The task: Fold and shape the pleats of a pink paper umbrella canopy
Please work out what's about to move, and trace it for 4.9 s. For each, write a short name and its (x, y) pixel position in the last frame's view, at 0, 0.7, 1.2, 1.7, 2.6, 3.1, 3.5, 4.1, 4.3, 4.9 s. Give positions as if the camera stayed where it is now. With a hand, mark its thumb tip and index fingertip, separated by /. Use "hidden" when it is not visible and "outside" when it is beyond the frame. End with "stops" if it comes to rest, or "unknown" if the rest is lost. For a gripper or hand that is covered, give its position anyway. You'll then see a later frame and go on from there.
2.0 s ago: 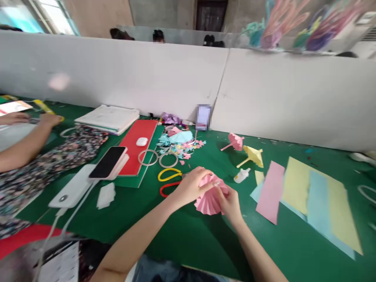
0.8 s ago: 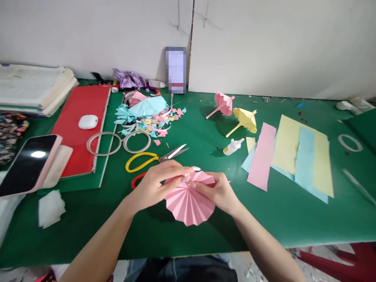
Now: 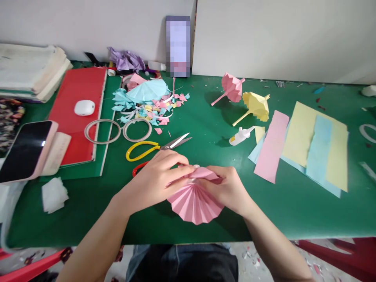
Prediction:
pink pleated paper umbrella canopy: (196, 196) (200, 199) (199, 198) (199, 199) (194, 190) (195, 191) (196, 206) (192, 193) (193, 197) (190, 206)
left hand: (187, 176)/(196, 172) (198, 181)/(191, 179) (195, 180)/(191, 179) (193, 185)/(192, 178) (189, 177)/(195, 168) (190, 176)/(203, 173) (188, 176)/(193, 160) (186, 169)/(174, 180) (186, 171)/(174, 183) (191, 184)/(177, 193)
right hand: (197, 178)/(195, 180) (201, 169)/(195, 163) (201, 167)/(197, 160) (203, 168)/(198, 155) (199, 181)/(196, 158) (197, 179)/(205, 146) (191, 184)/(191, 181) (191, 188)/(189, 181) (186, 191)/(189, 183) (189, 197)/(195, 199)

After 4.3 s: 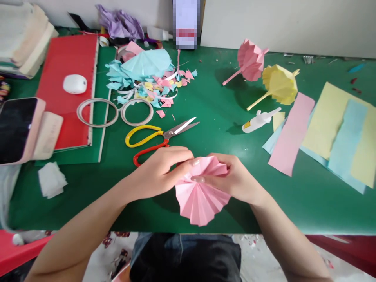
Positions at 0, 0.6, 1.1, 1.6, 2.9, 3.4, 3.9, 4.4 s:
pink pleated paper umbrella canopy: (202, 190) (200, 201) (202, 214) (208, 220) (211, 209) (206, 204) (204, 215) (206, 215)
left hand: (195, 160)/(180, 174) (201, 175)/(184, 186) (203, 192)/(186, 196) (211, 200)/(187, 198) (200, 168)/(177, 176) (207, 168)/(192, 176) (210, 176)/(192, 188) (208, 185)/(197, 196)
right hand: (194, 182)/(196, 173) (198, 190)/(205, 193) (201, 196)/(207, 197) unknown

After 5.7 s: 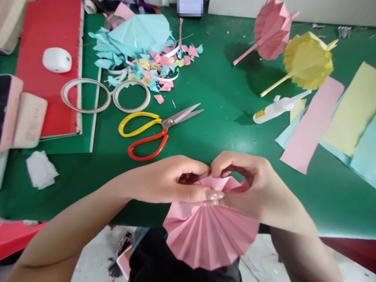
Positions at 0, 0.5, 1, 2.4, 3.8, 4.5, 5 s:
pink pleated paper umbrella canopy: (211, 222) (213, 227) (206, 214) (204, 209) (205, 208) (205, 206) (202, 202)
left hand: (205, 195)/(193, 194) (208, 185)/(182, 183) (197, 168)/(167, 173) (210, 175)/(190, 185) (210, 171)/(188, 179) (209, 173)/(189, 185) (212, 182)/(195, 195)
right hand: (214, 194)/(217, 185) (209, 196)/(213, 183) (210, 181)/(213, 191) (207, 192)/(208, 200) (205, 189)/(217, 198) (205, 187)/(211, 194) (206, 192)/(218, 200)

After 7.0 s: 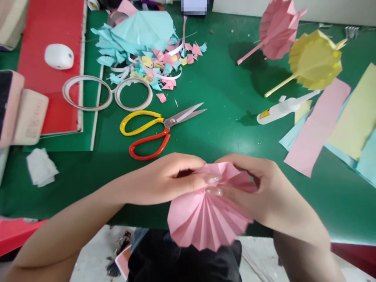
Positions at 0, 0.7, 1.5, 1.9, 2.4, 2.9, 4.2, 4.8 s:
pink pleated paper umbrella canopy: (211, 205) (209, 198) (198, 205) (192, 208) (194, 206) (195, 205) (205, 205) (205, 201)
left hand: (211, 177)/(189, 185) (202, 156)/(186, 166) (203, 168)/(182, 178) (200, 167)/(183, 180) (197, 169)/(182, 179) (202, 177)/(178, 182) (210, 181)/(186, 182) (199, 164)/(175, 168)
right hand: (212, 186)/(209, 179) (212, 178)/(214, 178) (205, 196)/(204, 187) (196, 196)/(199, 185) (198, 191)/(204, 192) (200, 188)/(218, 199) (213, 182)/(210, 186) (208, 182)/(212, 184)

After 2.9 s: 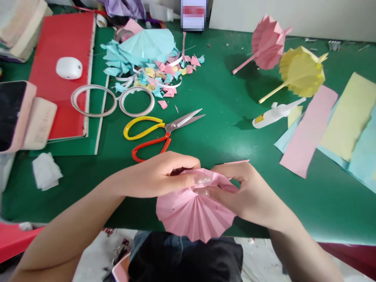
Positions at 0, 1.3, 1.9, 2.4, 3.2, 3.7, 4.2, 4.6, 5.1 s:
pink pleated paper umbrella canopy: (196, 204) (205, 204) (205, 200) (204, 206) (205, 215) (206, 216) (205, 211) (208, 220) (211, 231)
left hand: (202, 177)/(180, 182) (209, 181)/(187, 183) (199, 165)/(177, 170) (204, 171)/(190, 179) (203, 175)/(192, 186) (205, 186)/(190, 195) (205, 186)/(193, 195) (206, 188)/(185, 189) (209, 191)/(189, 196)
right hand: (201, 188)/(217, 198) (212, 182)/(209, 186) (208, 182)/(211, 185) (206, 182)/(213, 193) (203, 191)/(215, 198) (210, 193)/(213, 203) (215, 189)/(219, 197) (214, 191)/(212, 197) (213, 200)/(216, 208)

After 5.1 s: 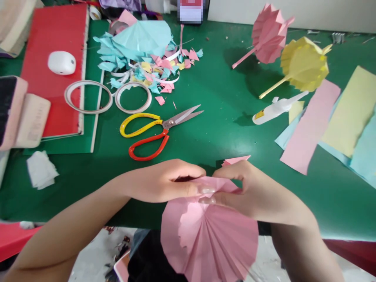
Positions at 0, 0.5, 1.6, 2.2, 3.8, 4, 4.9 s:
pink pleated paper umbrella canopy: (209, 230) (208, 225) (203, 209) (204, 199) (197, 197) (200, 214) (201, 199)
left hand: (207, 188)/(186, 194) (204, 186)/(187, 192) (195, 175)/(180, 183) (190, 165)/(172, 171) (202, 167)/(180, 174) (202, 169)/(182, 178) (206, 175)/(186, 185)
right hand: (211, 197)/(214, 206) (211, 189)/(219, 199) (203, 183)/(210, 187) (200, 179)/(203, 181) (193, 190)/(191, 181) (193, 188)/(200, 192) (208, 182)/(208, 190)

